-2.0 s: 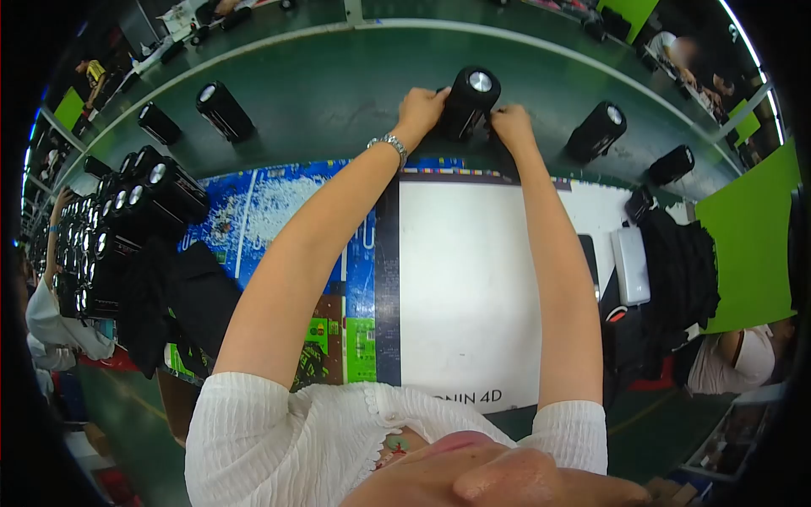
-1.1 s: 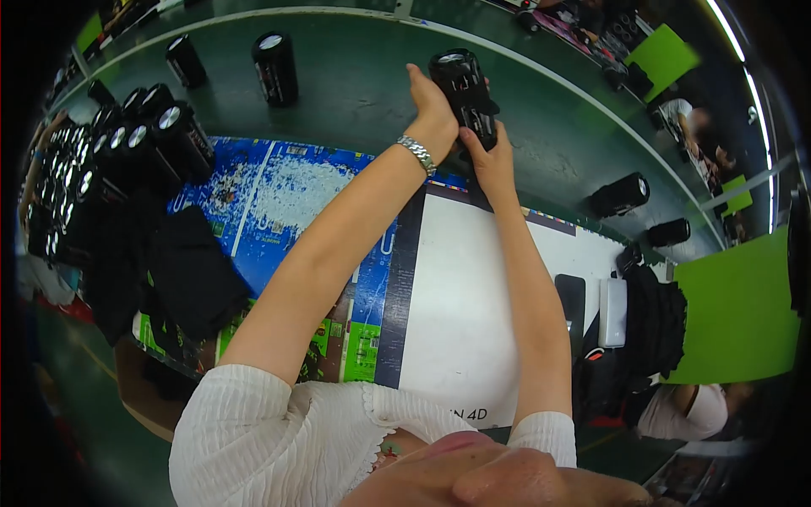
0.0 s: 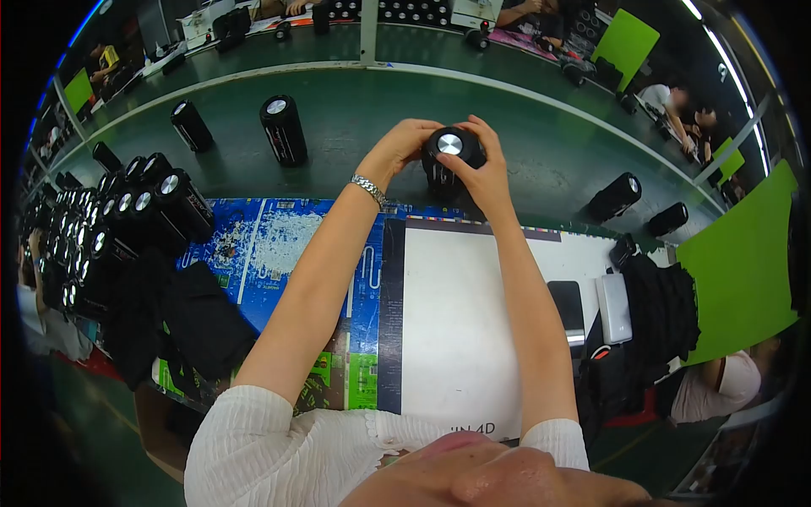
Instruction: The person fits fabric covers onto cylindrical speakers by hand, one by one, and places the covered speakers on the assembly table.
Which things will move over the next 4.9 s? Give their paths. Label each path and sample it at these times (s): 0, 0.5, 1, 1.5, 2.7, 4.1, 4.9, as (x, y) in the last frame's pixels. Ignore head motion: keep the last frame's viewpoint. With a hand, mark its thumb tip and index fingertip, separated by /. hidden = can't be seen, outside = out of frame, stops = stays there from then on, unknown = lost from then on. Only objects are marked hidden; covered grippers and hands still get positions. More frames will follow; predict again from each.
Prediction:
black cylindrical speaker: (451, 160) (468, 157) (494, 165) (506, 173) hidden (620, 202) (620, 202)
black fabric cover: (451, 162) (471, 149) (504, 156) (505, 178) hidden (631, 209) (631, 209)
black fabric cover: (471, 207) (484, 208) (545, 196) hidden (500, 157) (397, 174) (430, 166)
left hand: (443, 132)/(451, 134) (476, 117)/(478, 115) (475, 95)/(498, 116) (477, 137)/(496, 149) (418, 126)/(423, 131) (363, 146)/(356, 118) (401, 152)/(412, 152)
right hand: (439, 160)/(466, 121) (476, 137)/(473, 152) (514, 174)/(522, 163) (522, 140)/(507, 146) (526, 70)/(507, 82) (421, 144)/(416, 132) (476, 139)/(468, 151)

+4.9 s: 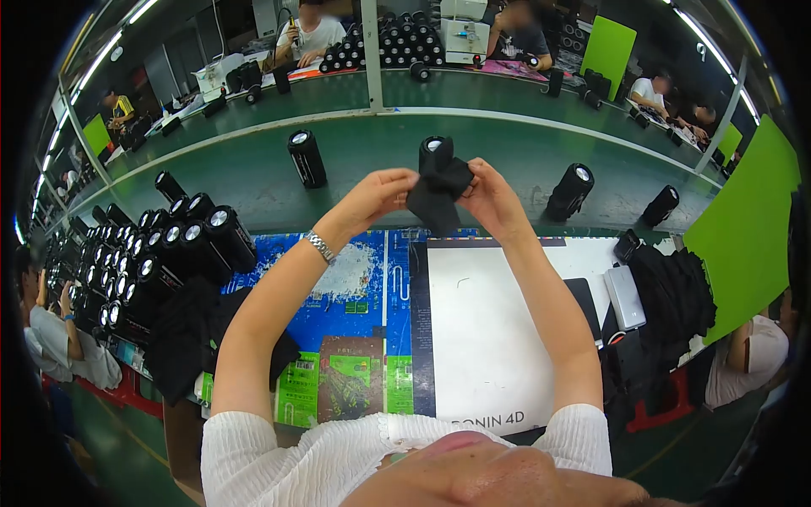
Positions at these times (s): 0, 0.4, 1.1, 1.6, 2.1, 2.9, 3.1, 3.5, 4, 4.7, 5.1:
black cylindrical speaker: (435, 157) (435, 157) (435, 157) (488, 184) (497, 176) (482, 181) (481, 181) (485, 190) (489, 196) (496, 197) (507, 198)
black fabric cover: (440, 190) (445, 145) (458, 168) (471, 188) (469, 190) (462, 183) (467, 185) (477, 172) (484, 202) (499, 199) (507, 200)
left hand: (416, 181)/(424, 181) (427, 142)/(428, 145) (442, 148)/(444, 165) (456, 177)/(454, 185) (457, 138)/(473, 148) (447, 144)/(449, 139) (461, 157)/(461, 160) (472, 157)/(471, 159) (460, 151)/(488, 168) (461, 167)/(460, 170) (261, 319)/(268, 297)
right hand: (473, 164)/(468, 174) (470, 133)/(473, 137) (477, 174)/(472, 178) (490, 195)/(491, 196) (492, 190)/(492, 195) (446, 189)/(474, 167) (449, 194)/(481, 169) (460, 195)/(473, 169) (516, 151)/(490, 159) (523, 171)/(515, 171) (533, 172)/(528, 167)

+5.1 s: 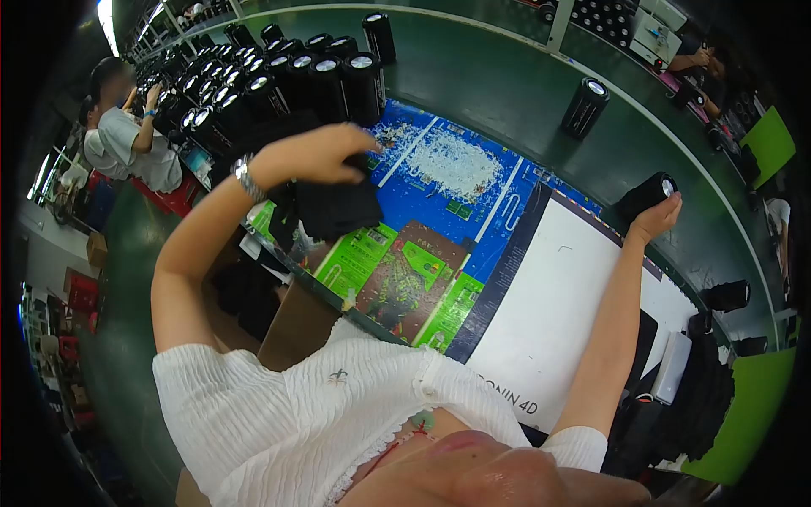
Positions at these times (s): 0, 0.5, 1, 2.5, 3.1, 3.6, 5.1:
black cylindrical speaker: (645, 200) (737, 277) stops
black cylindrical speaker: (584, 108) (584, 108) (584, 108) (584, 108) (584, 108) (584, 108) (640, 177)
black fabric cover: (642, 203) (735, 278) stops
black fabric cover: (338, 203) (341, 205) (517, 172) (626, 187) (658, 190) (656, 152) (632, 179)
black fabric cover: hidden hidden (513, 221) (627, 250) (664, 238) (653, 193) (632, 224)
left hand: (360, 173)/(379, 155) (363, 186)/(379, 183) (515, 132)/(520, 135) (621, 150)/(628, 166) (646, 166)/(643, 173) (644, 126)/(647, 130) (620, 163)/(610, 171)
right hand: (676, 194)/(672, 187) (697, 197)/(696, 206) (518, 160)/(517, 154) (644, 196)/(645, 187) (683, 185)/(681, 181) (675, 147)/(675, 147) (647, 185)/(643, 194)

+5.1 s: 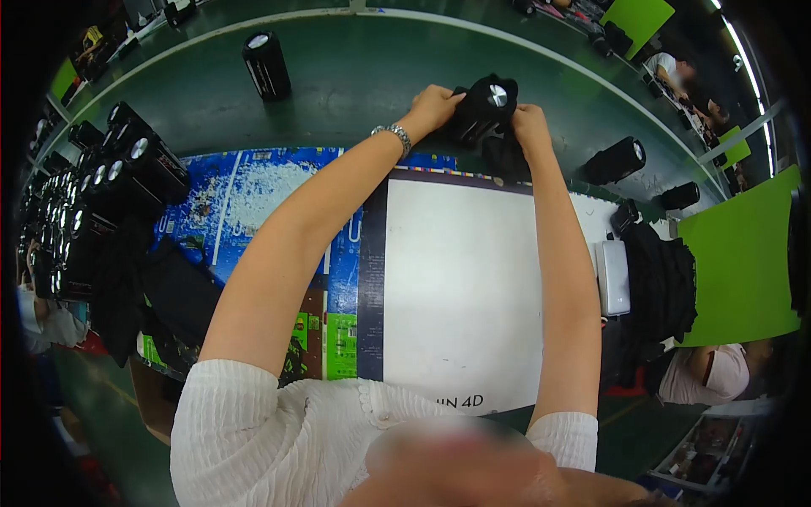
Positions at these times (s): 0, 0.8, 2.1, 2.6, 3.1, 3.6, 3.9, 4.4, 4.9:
black cylindrical speaker: (484, 112) (528, 110) (540, 122) (562, 146) (573, 131) (555, 129) (536, 129) (623, 169) (623, 169)
black fabric cover: (483, 109) (565, 126) (580, 122) (645, 166) (585, 135) (556, 133) (537, 134) (618, 174) (618, 174)
black fabric cover: (503, 155) (539, 166) (480, 162) (498, 171) hidden hidden hidden hidden (463, 142)
left hand: (463, 98)/(455, 110) (493, 84)/(469, 60) (469, 55)/(463, 53) (495, 77)/(493, 73) (489, 60)/(517, 87) (512, 67)/(526, 99) (477, 54)/(505, 86) (472, 68)/(480, 87) (452, 119)/(468, 121)
right hand: (503, 108)/(503, 118) (505, 93)/(509, 113) (459, 99)/(468, 99) (465, 123)/(480, 105) (531, 70)/(513, 77) (560, 96)/(527, 99) (511, 97)/(509, 90) (551, 102)/(530, 114) (508, 40)/(515, 58)

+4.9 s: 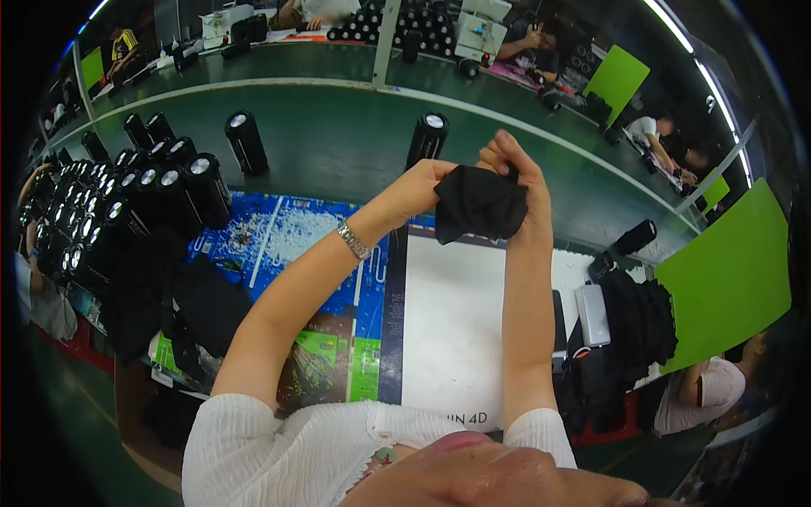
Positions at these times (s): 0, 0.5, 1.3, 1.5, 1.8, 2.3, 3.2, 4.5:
black cylindrical speaker: (427, 141) (427, 141) (427, 141) (427, 141) (427, 141) (427, 141) (427, 141) (483, 174)
black fabric cover: (474, 203) (403, 142) (460, 162) (468, 166) (465, 164) (483, 185) (459, 158) (474, 183)
black fabric cover: (493, 210) (509, 194) (482, 219) (477, 223) (475, 232) (496, 225) (489, 207) hidden
left hand: (467, 187)/(477, 189) (401, 103)/(417, 121) (439, 126)/(454, 131) (463, 138)/(465, 136) (465, 142)/(465, 138) (462, 172)/(467, 170) (437, 147)/(437, 157) (487, 158)/(469, 142)
right hand: (507, 133)/(510, 145) (545, 134)/(538, 143) (478, 144)/(472, 137) (481, 149)/(481, 144) (481, 155)/(473, 158) (500, 178)/(500, 170) (478, 160)/(482, 166) (492, 185)/(491, 193)

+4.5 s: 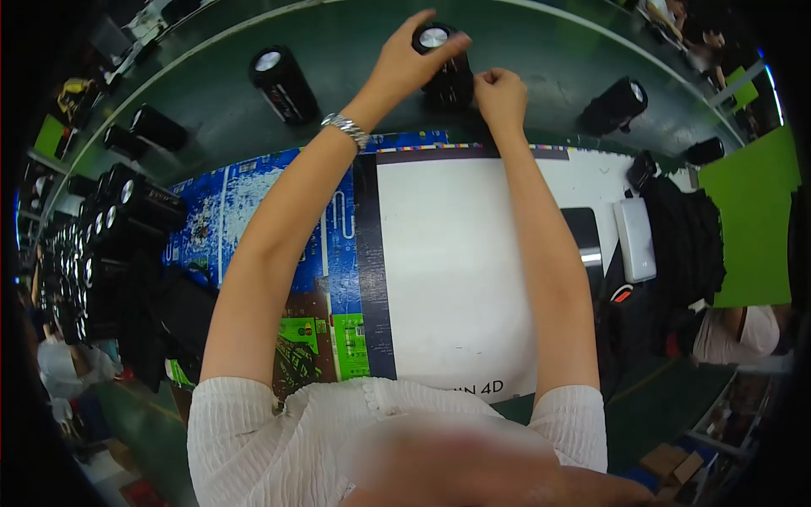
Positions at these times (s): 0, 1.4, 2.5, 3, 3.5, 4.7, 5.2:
black cylindrical speaker: (442, 66) (478, 65) (512, 73) (553, 77) stops
black fabric cover: (447, 79) (483, 42) (512, 80) (561, 86) stops
black fabric cover: hidden (512, 131) hidden (575, 84) (392, 139) (420, 157) (496, 115)
black fabric cover: hidden hidden hidden hidden (431, 123) (517, 146) (543, 207)
left hand: (460, 41)/(433, 26) (477, 7)/(478, 14) (482, 47)/(498, 66) (457, 29)/(468, 39) (356, 113)/(377, 127) (407, 89)/(436, 118) (480, 85)/(502, 102)
right hand: (482, 76)/(485, 85) (471, 94)/(486, 68) (537, 74)/(533, 77) (623, 10)/(607, 27) (419, 129)/(410, 116) (525, 67)/(537, 96) (533, 122)/(527, 122)

